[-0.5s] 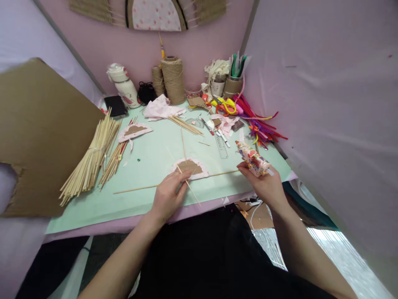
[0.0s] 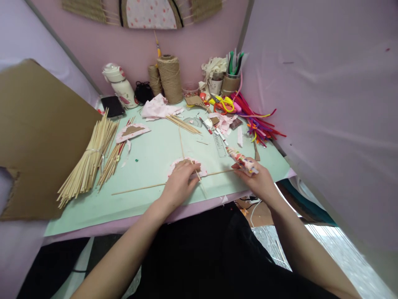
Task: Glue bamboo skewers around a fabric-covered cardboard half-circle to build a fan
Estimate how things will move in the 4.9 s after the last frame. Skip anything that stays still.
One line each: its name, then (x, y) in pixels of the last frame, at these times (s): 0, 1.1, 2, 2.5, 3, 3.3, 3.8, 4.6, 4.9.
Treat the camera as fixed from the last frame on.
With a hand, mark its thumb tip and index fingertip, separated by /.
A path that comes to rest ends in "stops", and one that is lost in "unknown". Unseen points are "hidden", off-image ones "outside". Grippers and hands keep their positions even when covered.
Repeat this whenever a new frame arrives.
floral patterned glue gun: (243, 162) (227, 168) (229, 166) (229, 171) (227, 166) (214, 167) (203, 169) (206, 170) (203, 173)
bamboo skewer: (197, 174) (198, 180) (196, 174) (127, 182) (134, 200) (143, 191) (144, 190) (136, 188) (146, 180)
left hand: (196, 176)/(201, 169) (196, 179)/(204, 179) (197, 180)/(205, 176) (128, 185)/(135, 177) (135, 202)/(140, 191) (144, 189)/(149, 186) (146, 188)/(151, 186) (141, 180)/(142, 176) (145, 177)/(154, 165)
right hand: (235, 170)/(235, 166) (225, 174)/(222, 168) (225, 173)/(223, 169) (220, 178)/(219, 175) (218, 176)/(218, 173) (209, 175)/(209, 168) (203, 174)/(200, 170) (202, 177)/(202, 170) (197, 181)/(197, 177)

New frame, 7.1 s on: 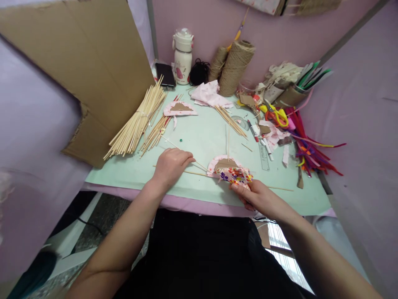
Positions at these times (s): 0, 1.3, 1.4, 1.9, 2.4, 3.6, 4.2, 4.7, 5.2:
floral patterned glue gun: (235, 176) (230, 176) (230, 176) (229, 176) (226, 175) (242, 172) stops
bamboo skewer: (189, 157) (183, 156) (183, 156) (182, 155) (182, 155) (183, 155) (184, 161) (183, 164) (182, 166)
left hand: (194, 158)/(192, 160) (191, 157)/(188, 158) (191, 157)/(188, 158) (191, 157)/(188, 159) (191, 157)/(188, 159) (192, 158)/(189, 160) (193, 161)/(190, 163) (192, 165)/(188, 168) (201, 169)/(201, 170)
right hand: (230, 184)/(247, 203) (224, 185)/(246, 204) (225, 185)/(247, 205) (222, 185)/(245, 204) (219, 184)/(242, 204) (233, 178)/(234, 174) (237, 178)/(236, 174) stops

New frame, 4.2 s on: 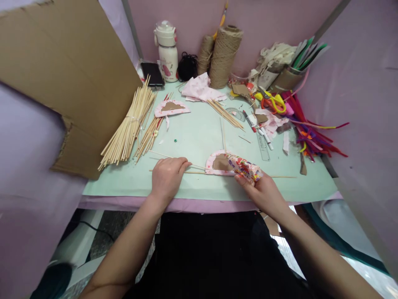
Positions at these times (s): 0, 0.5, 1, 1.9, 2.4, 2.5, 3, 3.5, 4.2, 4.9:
floral patterned glue gun: (244, 169) (244, 168) (242, 168) (233, 164) stops
left hand: (189, 161)/(187, 163) (189, 165)/(185, 168) (198, 168)/(199, 169) (198, 168)/(202, 170) (198, 168)/(203, 171) (199, 168)/(203, 171) (199, 169)/(201, 172) (200, 168)/(200, 173) (200, 168)/(203, 167) (201, 170)/(203, 171)
right hand: (236, 174)/(235, 169) (237, 174)/(236, 170) (236, 174)/(236, 172) (234, 171)/(232, 162) stops

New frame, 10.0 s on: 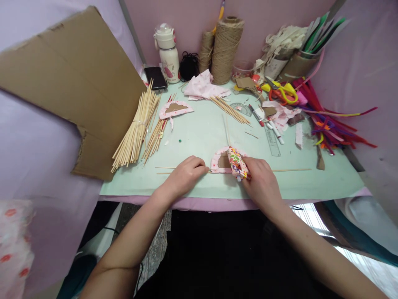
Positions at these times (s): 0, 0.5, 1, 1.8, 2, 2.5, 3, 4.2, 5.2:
floral patterned glue gun: (238, 164) (238, 164) (237, 164) (237, 163) (237, 163) (237, 163) (241, 162) (287, 163) (281, 165)
left hand: (207, 168)/(206, 173) (207, 167)/(206, 172) (206, 168)/(206, 172) (194, 163)/(203, 162) (203, 169)/(210, 166) (200, 164)/(208, 164) (196, 163)/(207, 163) (220, 107)/(221, 109) (230, 103)/(227, 106)
right hand: (240, 171)/(237, 161) (239, 171)/(236, 160) (240, 171)/(237, 161) (240, 171)/(237, 160) (239, 171)/(237, 160) (243, 172)/(237, 161) (245, 170)/(240, 162) (283, 167)/(278, 159) (279, 169)/(273, 162)

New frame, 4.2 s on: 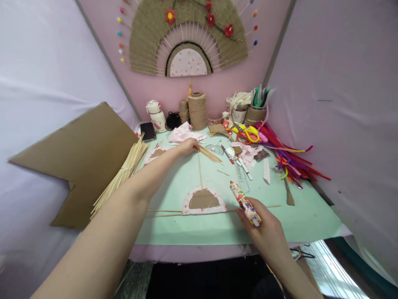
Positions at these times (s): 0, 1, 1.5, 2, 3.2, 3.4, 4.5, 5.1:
floral patterned glue gun: (246, 204) (241, 206) (240, 207) (239, 208) (206, 213) (204, 214) (206, 211) (202, 212)
bamboo skewer: hidden hidden (204, 149) (202, 149) (163, 194) stops
left hand: (197, 150)/(199, 152) (203, 147)/(203, 149) (205, 145)/(204, 148) (201, 146)/(201, 148) (159, 190)/(167, 195) (157, 190)/(164, 196) (161, 193)/(167, 198) (161, 193)/(168, 198)
right hand: (242, 208)/(239, 200) (239, 211)/(235, 203) (238, 211)/(234, 203) (237, 211)/(233, 204) (197, 223)/(200, 223) (196, 223)/(200, 224) (198, 220)/(205, 229) (195, 221)/(199, 224)

